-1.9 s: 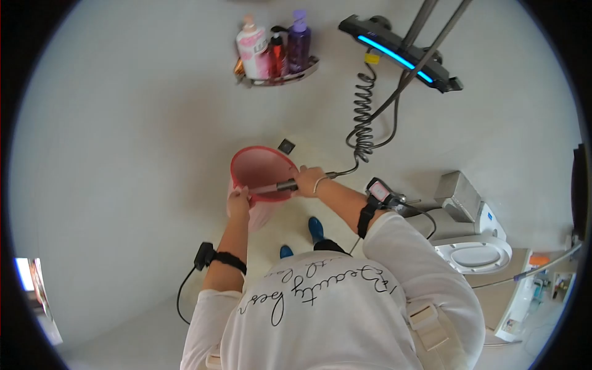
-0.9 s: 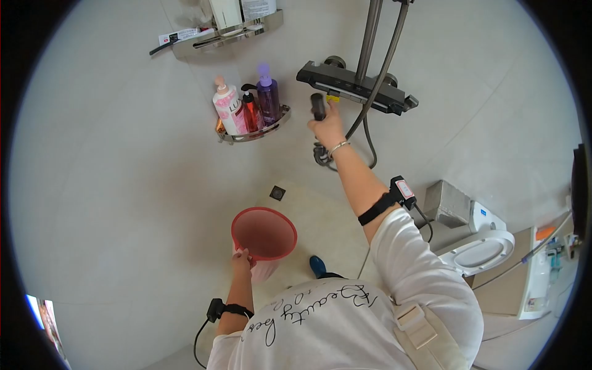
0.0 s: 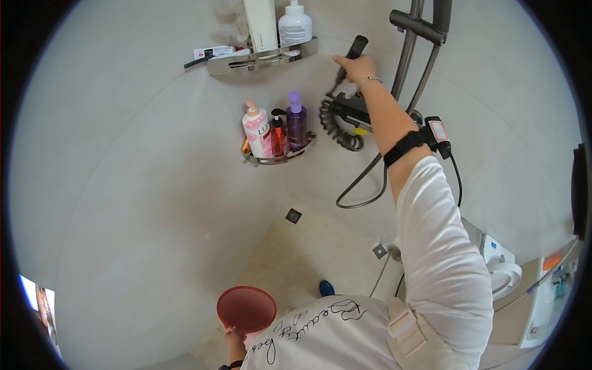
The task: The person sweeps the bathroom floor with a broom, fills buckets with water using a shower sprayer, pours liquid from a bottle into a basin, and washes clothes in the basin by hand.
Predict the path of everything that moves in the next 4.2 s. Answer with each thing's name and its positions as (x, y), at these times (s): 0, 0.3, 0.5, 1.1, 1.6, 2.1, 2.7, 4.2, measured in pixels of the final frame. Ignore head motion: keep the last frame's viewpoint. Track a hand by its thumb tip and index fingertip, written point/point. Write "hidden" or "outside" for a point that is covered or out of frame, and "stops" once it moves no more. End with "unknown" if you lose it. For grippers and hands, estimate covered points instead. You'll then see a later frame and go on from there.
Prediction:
pink plastic waste bin: (247, 313) (244, 316) (244, 310) (251, 292) (249, 312) (261, 305) (340, 283) (428, 360)
handheld sprayer with coiled hose: (351, 59) (353, 66) (350, 66) hidden hidden (359, 88) stops
left hand: (235, 325)/(234, 328) (232, 329)/(233, 332) (231, 322)/(233, 325) (226, 302)/(229, 306) (227, 312)/(228, 316) (237, 308)/(238, 310) (320, 282)/(317, 282) (323, 328)/(320, 322)
right hand: (334, 59)/(347, 66) (340, 67)/(355, 77) (339, 72)/(349, 84) (331, 264)/(332, 257) outside (327, 333)/(327, 330) outside (445, 359)/(448, 354)

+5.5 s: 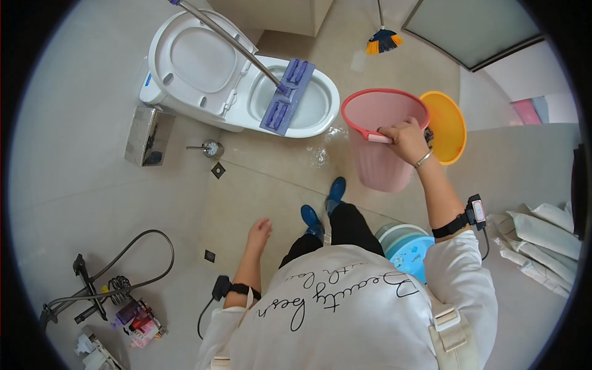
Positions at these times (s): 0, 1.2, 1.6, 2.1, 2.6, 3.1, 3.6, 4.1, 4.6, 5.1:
pink plastic waste bin: (384, 137) (399, 14) (376, 2) (345, 17) (317, 15) (313, 12) stops
blue and yellow broom with metal handle: (381, 18) (381, 18) (381, 18) (381, 18) (381, 18) (381, 18) outside outside (437, 5) (410, 14)
left hand: (270, 222)/(269, 220) (390, 21)/(388, 21) (372, 7)/(370, 8) (339, 21)/(338, 22) (314, 16)/(308, 22) (330, 26)/(319, 29) outside outside outside outside
right hand: (388, 143)/(381, 135) (433, 35)/(432, 24) (419, 31)/(421, 26) (394, 41)/(394, 39) (395, 44)/(393, 44) (394, 46)/(392, 46) (396, 40)/(395, 39) unknown

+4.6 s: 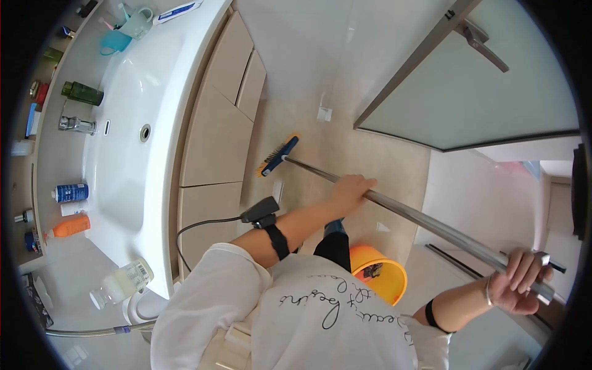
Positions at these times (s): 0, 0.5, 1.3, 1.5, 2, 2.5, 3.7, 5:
blue and yellow broom with metal handle: (379, 199) (353, 165) (351, 175) (363, 179) (359, 195) (395, 109) (293, 128) (336, 186)
left hand: (364, 198)/(375, 183) (339, 160)/(345, 151) (340, 167)/(341, 160) (358, 169)/(360, 161) (341, 188)/(342, 180) (382, 114)/(381, 107) (286, 129)/(280, 130) (337, 184)/(330, 182)
right hand: (532, 310)/(548, 273) (483, 216)/(482, 203) (457, 205)/(459, 210) (490, 220)/(493, 222) (470, 219)/(469, 219) (554, 129)/(551, 142) (322, 250)/(326, 240) (449, 157)/(409, 177)

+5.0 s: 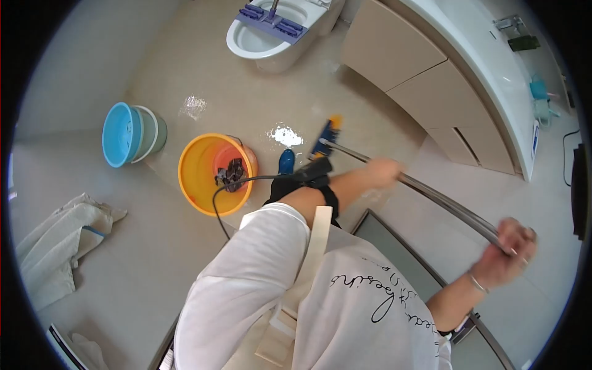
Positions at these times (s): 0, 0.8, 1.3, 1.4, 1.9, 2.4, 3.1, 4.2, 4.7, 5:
blue and yellow broom with metal handle: (405, 179) (309, 209) (341, 208) (339, 207) (225, 193) (280, 187) (321, 249) (224, 297) (259, 314) (235, 304)
left hand: (393, 180)/(397, 174) (328, 191)/(329, 186) (331, 195)/(332, 191) (329, 191)/(329, 186) (239, 205)/(236, 181) (185, 212)/(188, 204) (288, 306)/(288, 296) outside outside unknown
right hand: (527, 251)/(526, 230) (497, 301)/(488, 290) (471, 239)/(468, 231) (468, 241)/(469, 226) (282, 187)/(285, 163) (327, 179)/(323, 175) (345, 195)/(343, 192) (227, 306)/(226, 303) (297, 273)/(297, 267) unknown

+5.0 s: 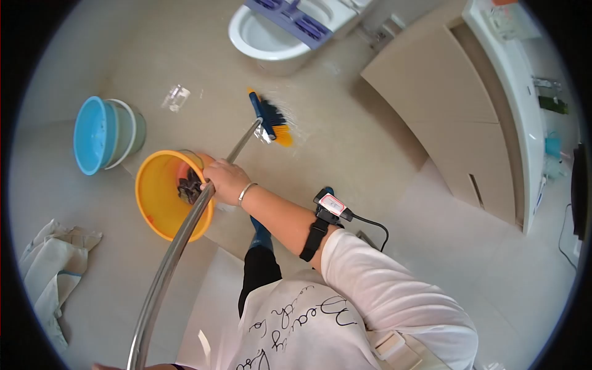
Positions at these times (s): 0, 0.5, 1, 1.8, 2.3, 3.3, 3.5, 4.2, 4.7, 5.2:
blue and yellow broom with metal handle: (296, 181) (268, 134) (184, 124) (133, 204) (66, 86) (71, 53) hidden hidden hidden hidden

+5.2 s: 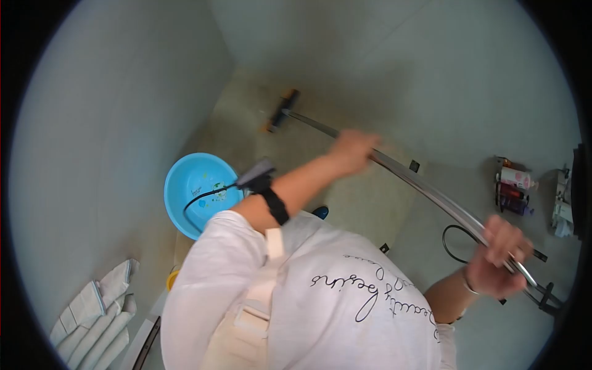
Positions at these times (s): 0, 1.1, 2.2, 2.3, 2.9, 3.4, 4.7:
blue and yellow broom with metal handle: (393, 166) (446, 237) (450, 303) (440, 313) (408, 333) (405, 343) (450, 284)
left hand: (364, 156)/(375, 142) (411, 219)/(415, 216) (421, 291)/(424, 294) (404, 294)/(404, 299) (387, 311)/(388, 315) (391, 320)/(392, 325) (452, 290)/(455, 285)
right hand: (513, 277)/(506, 253) (495, 280)/(490, 278) (483, 362)/(482, 356) (483, 353)/(475, 351) outside outside (296, 256)/(289, 250)

